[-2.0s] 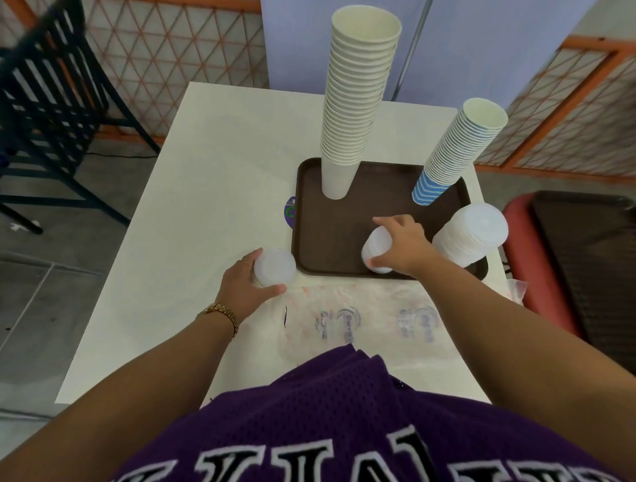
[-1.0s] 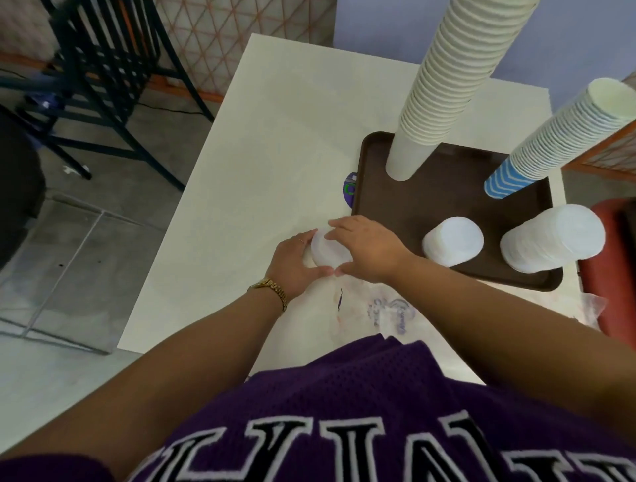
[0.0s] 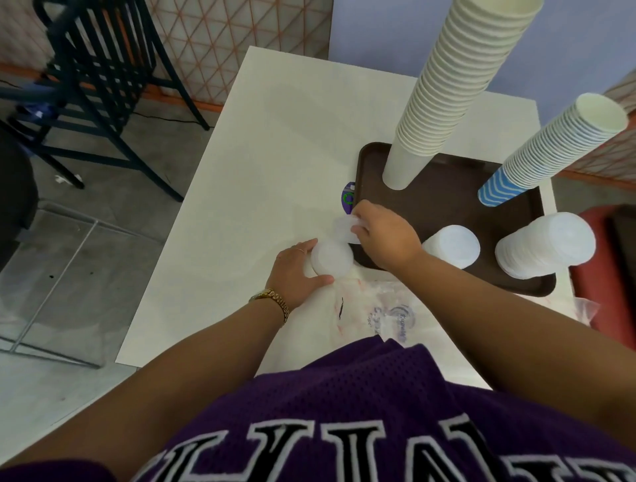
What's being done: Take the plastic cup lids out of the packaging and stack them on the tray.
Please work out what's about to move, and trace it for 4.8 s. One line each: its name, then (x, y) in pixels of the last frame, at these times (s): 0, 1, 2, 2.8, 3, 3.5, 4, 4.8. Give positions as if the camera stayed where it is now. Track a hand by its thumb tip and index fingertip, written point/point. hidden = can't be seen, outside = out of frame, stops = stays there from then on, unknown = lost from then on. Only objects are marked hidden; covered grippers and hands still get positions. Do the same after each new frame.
translucent plastic cup lid: (349, 229) (459, 242) (461, 243) (461, 243) (461, 243) hidden hidden hidden
translucent plastic cup lid: (332, 257) (332, 257) (332, 255) (336, 253) (369, 221) (460, 237) (460, 241) (463, 242)
right hand: (355, 224)/(355, 216) (436, 249)/(454, 213) (336, 275)/(329, 240) (350, 237)/(340, 231) (379, 214)/(376, 200) (469, 220)/(471, 214) (466, 220)/(477, 206) (326, 277)/(322, 239)

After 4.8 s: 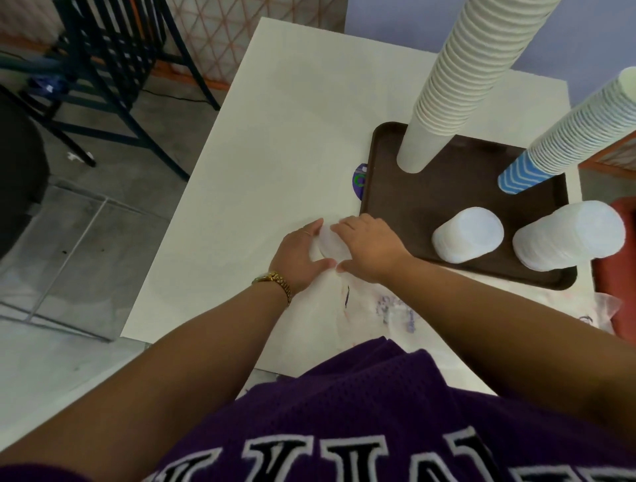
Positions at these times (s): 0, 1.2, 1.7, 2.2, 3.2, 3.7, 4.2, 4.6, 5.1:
translucent plastic cup lid: (336, 241) (459, 203) (476, 227) (481, 230) (481, 230) hidden hidden hidden hidden
translucent plastic cup lid: hidden (338, 242) (338, 242) (338, 242) (370, 208) (483, 210) (477, 226) (480, 226) (485, 227)
left hand: (335, 258)/(319, 219) (336, 260)/(318, 221) (337, 260)/(320, 221) (336, 253)/(318, 219) (330, 256)/(318, 220) (334, 259)/(318, 222) (339, 263)/(319, 222) (335, 263)/(317, 221) (318, 268)/(305, 232)
right hand: (333, 261)/(331, 222) (473, 185)/(473, 173) (488, 210)/(489, 201) (378, 232)/(377, 211) (387, 199)/(382, 185) (497, 195)/(496, 189) (490, 210)/(493, 204) (445, 193)/(451, 173) (328, 264)/(331, 236)

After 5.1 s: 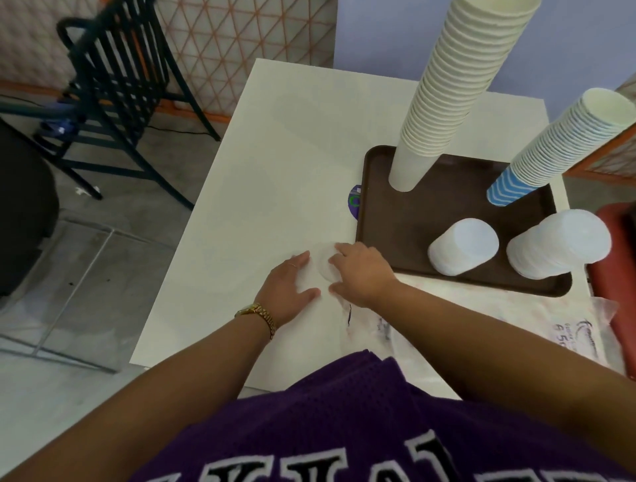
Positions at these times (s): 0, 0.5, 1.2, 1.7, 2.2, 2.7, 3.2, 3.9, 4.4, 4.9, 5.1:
tall stack of white paper cups: (444, 93) (444, 93) (444, 93) (444, 93) (444, 93) (444, 93) (444, 93) (462, 78) (509, 83) stops
translucent plastic cup lid: (329, 262) (335, 254) (348, 245) (433, 220) (466, 234) (466, 237) (471, 240) hidden hidden hidden hidden
left hand: (319, 287)/(305, 252) (309, 287)/(303, 254) (335, 244)/(334, 241) (396, 230)/(396, 225) (366, 261)/(353, 241) (364, 255)/(348, 235) (402, 203)/(379, 173) (427, 164)/(411, 141) (448, 170)/(448, 143) (443, 173)/(440, 167) (474, 176)/(470, 170)
right hand: (328, 282)/(330, 255) (336, 261)/(330, 245) (336, 265)/(353, 213) (421, 243)/(439, 189) (458, 254)/(468, 202) (445, 249)/(461, 197) (451, 183)/(468, 151) (424, 171)/(434, 139) (452, 170)/(473, 148) (476, 185)/(482, 177) (515, 185)/(507, 179)

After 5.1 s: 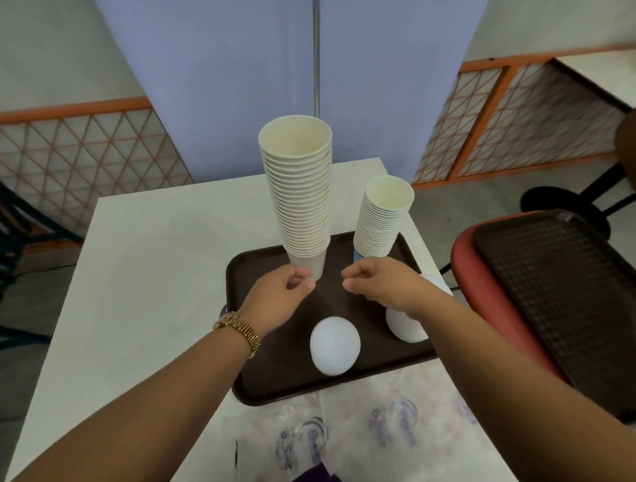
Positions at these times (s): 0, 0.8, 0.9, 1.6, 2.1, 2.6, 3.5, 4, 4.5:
stack of blue striped paper cups: (379, 222) (379, 222) (379, 222) (375, 205) (319, 215) (228, 231) (238, 239) stops
left hand: (310, 281)/(310, 272) (360, 275)/(341, 248) (363, 273)/(343, 243) (383, 251)/(376, 238) (320, 283)/(303, 250) (221, 280)/(214, 253) (238, 276)/(229, 257) (278, 297)/(276, 287) (309, 266)/(294, 238)
right hand: (344, 284)/(340, 274) (401, 266)/(398, 242) (395, 270)/(389, 243) (396, 251)/(389, 224) (338, 283)/(332, 244) (238, 288)/(243, 263) (253, 287)/(263, 261) (325, 288)/(330, 288) (317, 260)/(318, 233)

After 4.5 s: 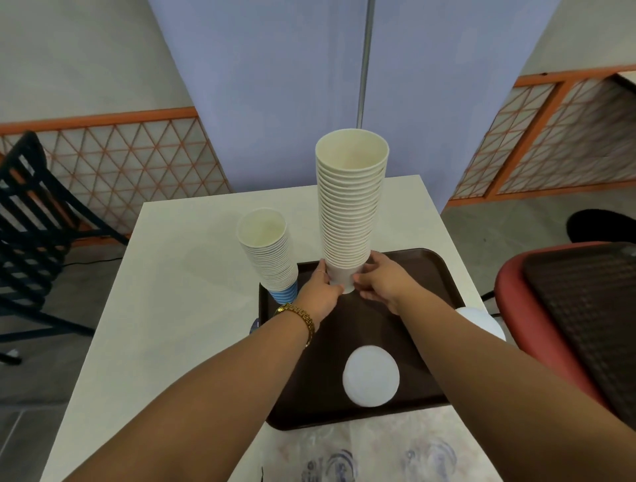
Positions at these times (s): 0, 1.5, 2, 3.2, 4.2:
stack of small plastic lids: (371, 376) (371, 376) (370, 374) (284, 339) (283, 339)
stack of large plastic lids: (480, 326) (480, 326) (480, 326) (480, 326) (469, 354)
left hand: (346, 288)/(330, 257) (293, 291)/(266, 286) (359, 358)/(347, 364) (277, 330)/(271, 336) (438, 348)/(406, 347)
right hand: (354, 283)/(356, 254) (355, 311)/(348, 309) (380, 325)/(384, 320) (282, 330)/(292, 329) (504, 349)/(498, 339)

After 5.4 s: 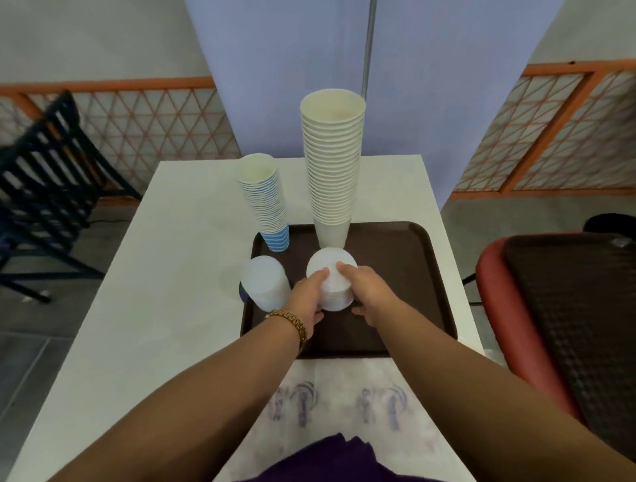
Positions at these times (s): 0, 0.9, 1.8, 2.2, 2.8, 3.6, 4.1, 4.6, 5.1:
clear printed plastic packaging bag: (358, 402) (358, 402) (343, 449) (331, 461) (324, 479) (285, 433) outside outside outside
left hand: (329, 269)/(316, 279) (352, 385)/(349, 391) outside/(330, 471) outside outside outside outside outside outside
right hand: (339, 263)/(349, 270) (409, 329)/(405, 329) outside/(368, 448) outside/(365, 481) outside/(352, 481) (301, 463)/(331, 432) outside outside outside

